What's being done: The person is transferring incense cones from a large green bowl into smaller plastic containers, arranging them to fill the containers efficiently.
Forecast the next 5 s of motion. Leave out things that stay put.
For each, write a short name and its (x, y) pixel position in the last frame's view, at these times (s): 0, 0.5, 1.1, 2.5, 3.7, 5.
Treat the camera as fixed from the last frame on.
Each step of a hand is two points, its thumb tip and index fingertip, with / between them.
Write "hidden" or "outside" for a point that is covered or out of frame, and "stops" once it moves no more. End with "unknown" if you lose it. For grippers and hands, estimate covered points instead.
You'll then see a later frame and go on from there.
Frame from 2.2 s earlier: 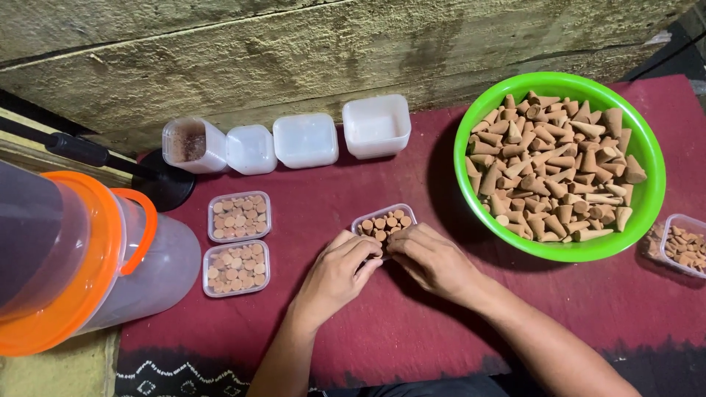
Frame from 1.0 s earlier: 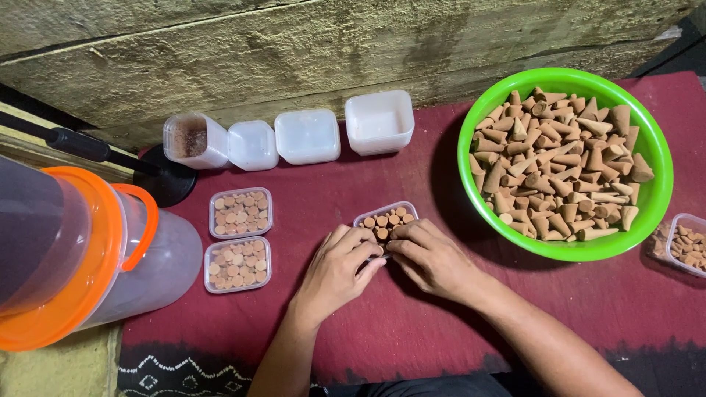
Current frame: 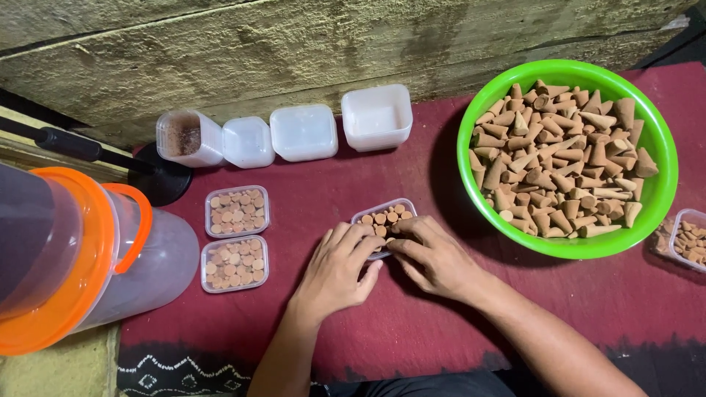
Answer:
brown incense cone: hidden hidden hidden hidden (440, 239) (398, 243)
left hand: (376, 262)/(381, 246) (377, 265)/(378, 249) (383, 267)/(385, 249) (477, 237)/(484, 238) (389, 241)/(394, 232) (393, 257)/(391, 242)
right hand: (395, 257)/(389, 248) (409, 251)/(407, 246) (408, 254)/(396, 240) (540, 193)/(541, 192) (448, 240)/(438, 233) (405, 246)/(400, 244)

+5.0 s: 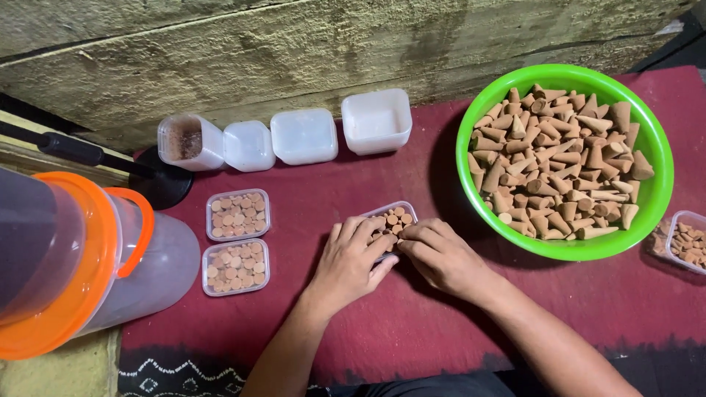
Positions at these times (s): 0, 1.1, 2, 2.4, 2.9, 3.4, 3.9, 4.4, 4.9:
left hand: (392, 259)/(391, 244) (365, 270)/(369, 250) (387, 278)/(397, 249) (390, 267)/(395, 253) (387, 269)/(393, 245) (365, 257)/(375, 220) (371, 272)/(368, 243) (372, 270)/(376, 241) (366, 271)/(374, 238)
right hand: (405, 248)/(400, 246) (416, 256)/(399, 242) (423, 247)/(414, 243) (426, 246)/(418, 244) (423, 248)/(415, 237) (429, 236)/(419, 225) (423, 257)/(401, 232) (424, 258)/(400, 233) (421, 264)/(399, 242)

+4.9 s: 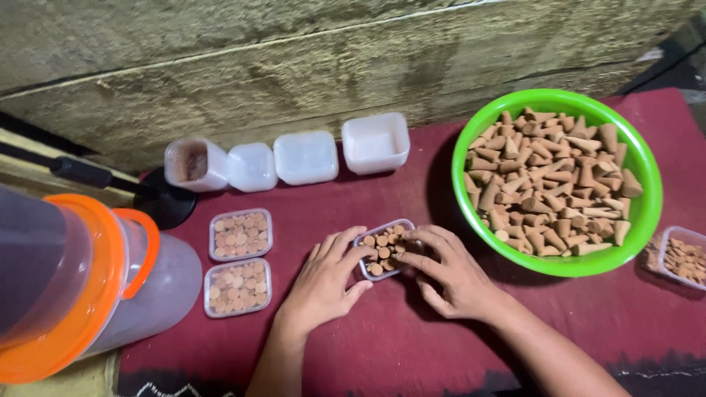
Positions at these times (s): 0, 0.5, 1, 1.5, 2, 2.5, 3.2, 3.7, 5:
brown incense cone: hidden hidden hidden hidden (398, 241) (359, 258) hidden hidden hidden
left hand: (366, 286)/(373, 253) (355, 272)/(338, 281) (344, 264)/(354, 259) (354, 273)/(363, 262) (353, 276)/(352, 234) (364, 289)/(361, 228) (362, 282)/(362, 263) (361, 288)/(363, 257) (506, 156)/(523, 145)
right hand: (420, 279)/(397, 257) (541, 215)/(533, 203) (519, 193)/(511, 182) (481, 214)/(472, 192) (404, 252)/(395, 241) (364, 263)/(363, 264) (384, 255)/(377, 257) (404, 256)/(395, 252) (590, 218)/(587, 212)

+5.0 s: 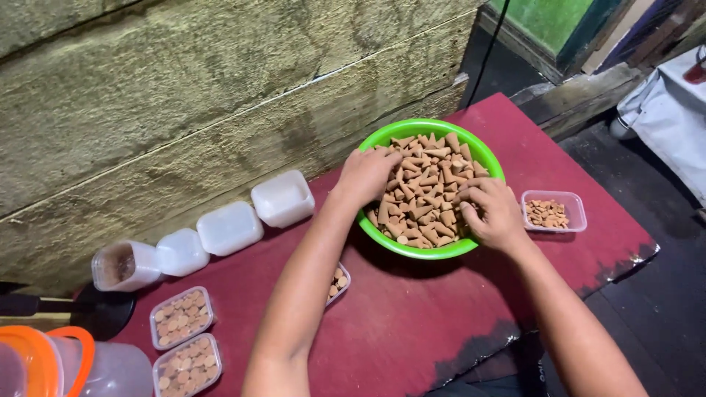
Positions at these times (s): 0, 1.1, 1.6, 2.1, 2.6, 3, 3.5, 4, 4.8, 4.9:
small clear plastic container of upright cones: (335, 282) (335, 282) (335, 282) (335, 282) (335, 282) (335, 282) (324, 284) stops
brown incense cone: hidden (342, 194) (293, 282) (295, 288) hidden hidden hidden hidden hidden hidden
left hand: (390, 177)/(399, 165) (333, 196)/(344, 191) (291, 288)/(298, 277) (297, 294)/(297, 293) (295, 293)/(294, 294) (301, 294)/(300, 296) (298, 298)/(296, 287) (307, 305)/(306, 283) (310, 293)/(311, 276) (322, 302)/(317, 277)
right hand: (462, 204)/(460, 200) (461, 203)/(459, 202) (333, 292)/(327, 289) (325, 286)/(314, 285) (321, 301)/(306, 292) (321, 303)/(308, 295) (331, 284)/(319, 264) (328, 292)/(314, 273) (410, 220)/(414, 228) (445, 186)/(442, 176)

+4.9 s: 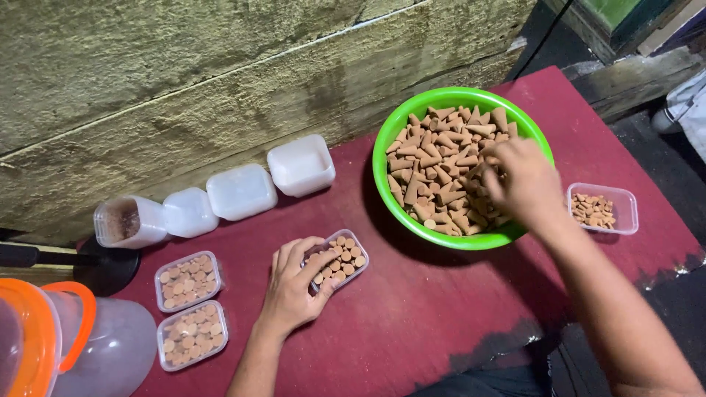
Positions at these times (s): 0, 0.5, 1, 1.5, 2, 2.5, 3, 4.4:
brown incense cone: hidden hidden (361, 247) (329, 251) (323, 255) hidden hidden hidden
left hand: (338, 280)/(335, 253) (346, 292)/(337, 263) (338, 298)/(328, 257) (329, 300)/(322, 254) (331, 297)/(319, 259) (330, 294)/(321, 262) (328, 295)/(317, 262) (330, 294)/(319, 253)
right hand: (488, 168)/(486, 156) (469, 153)/(473, 150) (367, 249)/(362, 246) (332, 255)/(325, 250) (330, 258)/(328, 260) (329, 257)/(335, 256) (330, 255)/(336, 259) (327, 261)/(331, 251)

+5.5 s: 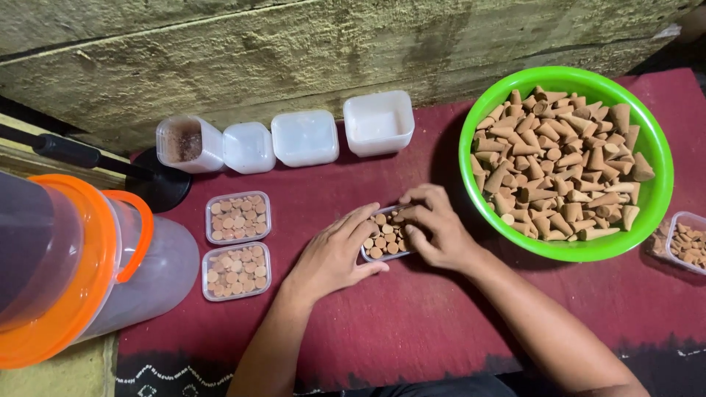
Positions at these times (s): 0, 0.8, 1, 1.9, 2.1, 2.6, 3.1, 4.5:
left hand: (384, 269)/(378, 231) (373, 253)/(374, 227) (376, 251)/(378, 227) (379, 250)/(376, 219) (372, 260)/(374, 228) (371, 263)/(369, 233) (353, 235)/(342, 247) (372, 224)/(373, 209)
right hand: (407, 226)/(398, 220) (400, 248)/(390, 224) (400, 248)/(391, 224) (400, 243)/(385, 224) (398, 254)/(377, 215) (398, 256)/(378, 215) (466, 265)/(455, 241) (608, 149)/(591, 123)

